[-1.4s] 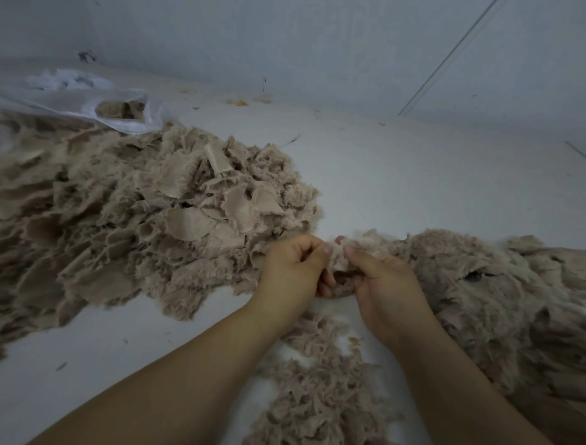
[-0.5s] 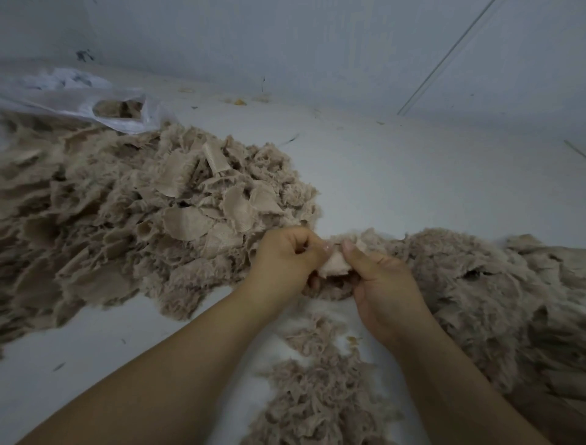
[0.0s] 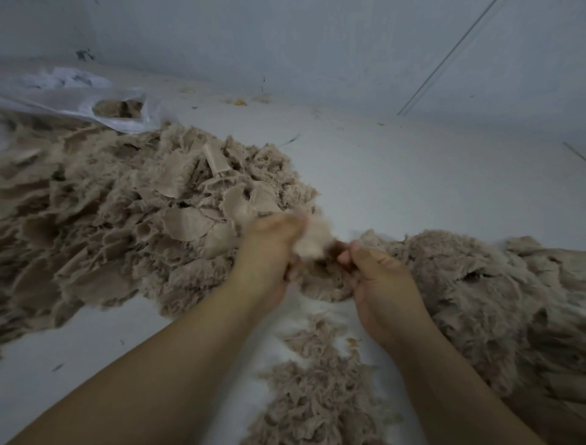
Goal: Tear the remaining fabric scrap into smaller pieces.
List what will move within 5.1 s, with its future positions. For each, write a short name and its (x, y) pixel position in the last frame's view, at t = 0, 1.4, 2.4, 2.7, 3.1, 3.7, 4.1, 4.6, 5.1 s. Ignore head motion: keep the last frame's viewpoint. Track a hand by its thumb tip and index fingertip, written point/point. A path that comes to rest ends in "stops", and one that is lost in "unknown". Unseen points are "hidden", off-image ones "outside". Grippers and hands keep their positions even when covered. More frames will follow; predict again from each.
beige fabric scrap: hidden (339, 252) (317, 225) hidden hidden hidden hidden hidden hidden
beige fabric scrap: hidden hidden hidden (334, 276) (332, 244) (329, 245) (342, 267) (337, 242) (339, 240)
left hand: (303, 208)/(315, 233) (321, 231)/(325, 241) (307, 219)/(317, 225) (332, 259)/(333, 234) (315, 230)/(315, 235) (316, 234)/(318, 230) (336, 249)/(344, 243) (347, 249)/(330, 235) (347, 244)/(331, 248)
right hand: (351, 240)/(335, 259) (354, 241)/(338, 241) (357, 242)/(349, 244) (371, 241)/(356, 242) (352, 246)/(349, 246) (343, 249)/(342, 254) (345, 241)/(339, 255) (344, 250)/(342, 257) (345, 246)/(340, 257)

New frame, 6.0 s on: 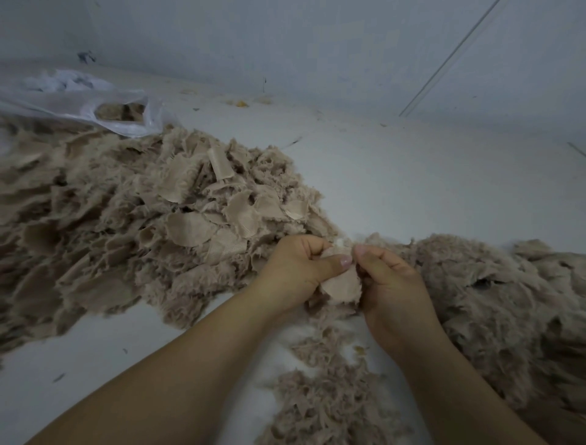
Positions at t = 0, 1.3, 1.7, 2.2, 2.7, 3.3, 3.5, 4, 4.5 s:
beige fabric scrap: hidden (349, 296) (343, 264) (339, 269) (346, 265) (335, 253) (330, 244) hidden hidden
beige fabric scrap: hidden hidden hidden hidden hidden hidden hidden (384, 251) (345, 267)
left hand: (349, 256)/(342, 270) (345, 279)/(327, 285) (340, 245)/(334, 254) (312, 226)/(317, 246) (336, 251)/(335, 268) (314, 220)/(318, 251) (332, 241)/(323, 275) (361, 268)/(368, 266) (323, 262)/(322, 269)
right hand: (355, 249)/(345, 257) (382, 244)/(385, 255) (353, 252)/(342, 249) (355, 253)/(348, 261) (353, 250)/(340, 249) (344, 264)/(346, 251) (354, 253)/(348, 249) (416, 247)/(403, 253) (396, 247)/(378, 241)

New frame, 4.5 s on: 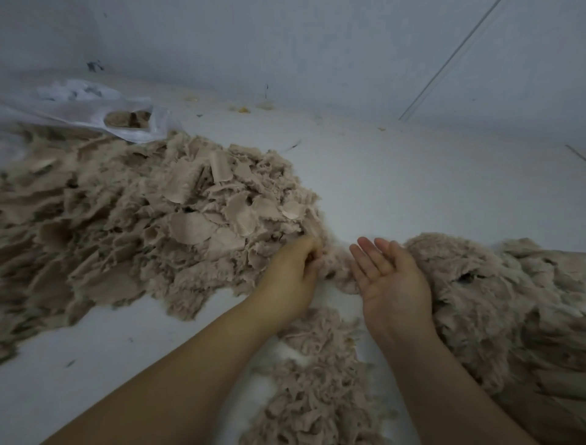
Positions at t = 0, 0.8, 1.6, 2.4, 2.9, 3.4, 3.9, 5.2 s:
beige fabric scrap: (337, 263) (332, 244) (346, 260) (325, 279) (336, 267) (334, 269) (321, 270) (322, 244)
left hand: (317, 259)/(316, 265) (320, 251)/(327, 230) (328, 260)/(327, 256) (331, 241)/(326, 258) (320, 305)/(313, 299) (304, 247)/(298, 265) (307, 231)/(305, 253) (308, 242)/(302, 241)
right hand: (386, 245)/(369, 239) (350, 245)/(335, 241) (342, 249)/(339, 244) (327, 256)/(315, 250) (346, 247)/(331, 254) (351, 248)/(334, 252) (341, 247)/(319, 258) (336, 239)/(313, 256)

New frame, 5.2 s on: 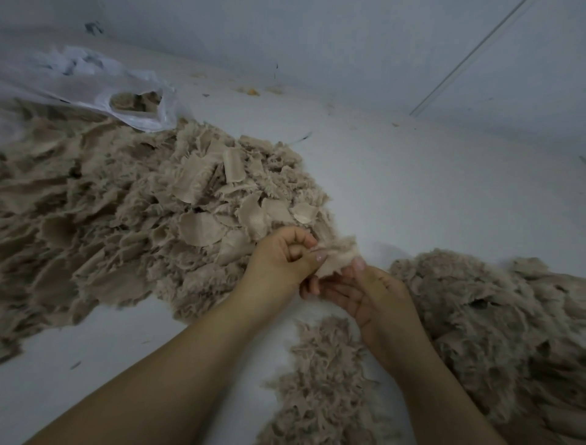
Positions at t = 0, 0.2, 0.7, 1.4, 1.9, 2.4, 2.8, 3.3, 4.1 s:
beige fabric scrap: (336, 256) (333, 277) (316, 238) (292, 184) stops
beige fabric scrap: hidden hidden (346, 273) (363, 265) (351, 282) (348, 269) (352, 274) (338, 272) (353, 267)
left hand: (321, 252)/(316, 252) (323, 254)/(323, 271) (297, 207)/(289, 192) (350, 261)/(353, 273) (348, 270)/(347, 272) (358, 272)/(344, 272) (339, 271)/(340, 280) (353, 279)/(346, 256) (349, 258)/(328, 266)
right hand: (353, 255)/(326, 268) (342, 267)/(326, 274) (371, 260)/(361, 296) (374, 273)/(374, 262) (366, 260)/(353, 270) (359, 265)/(350, 271) (369, 260)/(356, 265) (376, 252)/(341, 272) (369, 268)/(364, 256)

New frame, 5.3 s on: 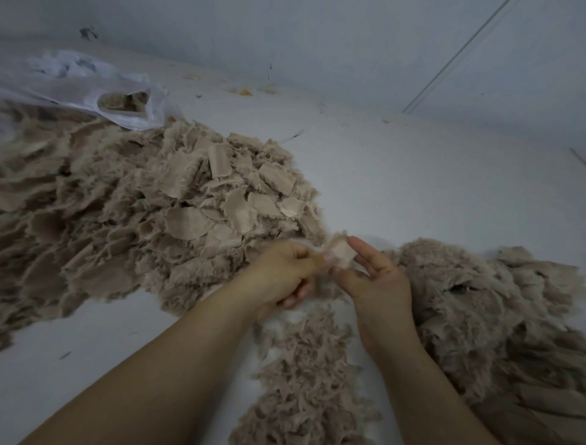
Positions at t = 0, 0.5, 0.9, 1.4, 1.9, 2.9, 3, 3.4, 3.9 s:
clump of beige fabric scraps: (454, 299) (454, 299) (462, 294) (433, 267) stops
beige fabric scrap: hidden hidden hidden hidden (338, 262) (324, 255) (327, 258) (320, 255) (345, 254)
left hand: (331, 255)/(323, 274) (364, 253)/(389, 230) (384, 279)/(406, 273) (328, 273)/(339, 268) (333, 267)/(334, 270) (315, 242)/(316, 249) (321, 249)/(321, 252) (324, 263)/(322, 231) (336, 252)/(326, 264)
right hand: (332, 267)/(350, 237) (400, 259)/(392, 272) (405, 263)/(400, 267) (381, 251)/(363, 242) (387, 251)/(371, 240) (362, 253)/(357, 245) (343, 252)/(339, 247) (329, 260)/(325, 253) (336, 255)/(328, 253)

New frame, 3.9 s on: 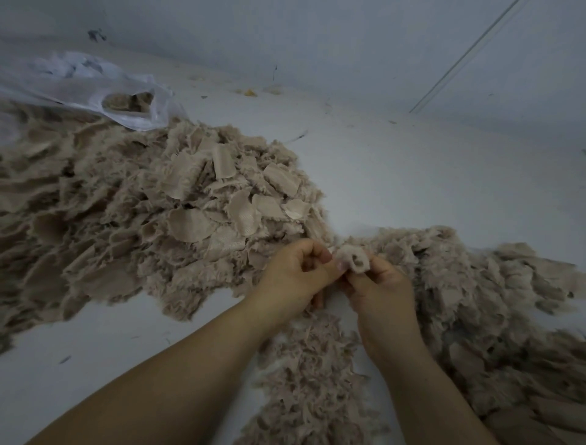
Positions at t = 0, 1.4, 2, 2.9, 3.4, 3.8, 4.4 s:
beige fabric scrap: (352, 259) (338, 271) (337, 269) (274, 166) hidden hidden hidden
beige fabric scrap: hidden hidden hidden hidden (351, 253) (341, 278) (335, 267)
left hand: (342, 257)/(331, 268) (343, 279)/(331, 271) (327, 250)/(325, 273) (291, 201)/(296, 187) (347, 260)/(356, 255) (332, 258)/(334, 263) (321, 246)/(322, 250)
right hand: (342, 259)/(334, 257) (351, 257)/(348, 257) (341, 261)/(347, 249) (387, 253)/(363, 251) (394, 248)/(373, 235) (393, 253)/(386, 243) (351, 254)/(353, 250)

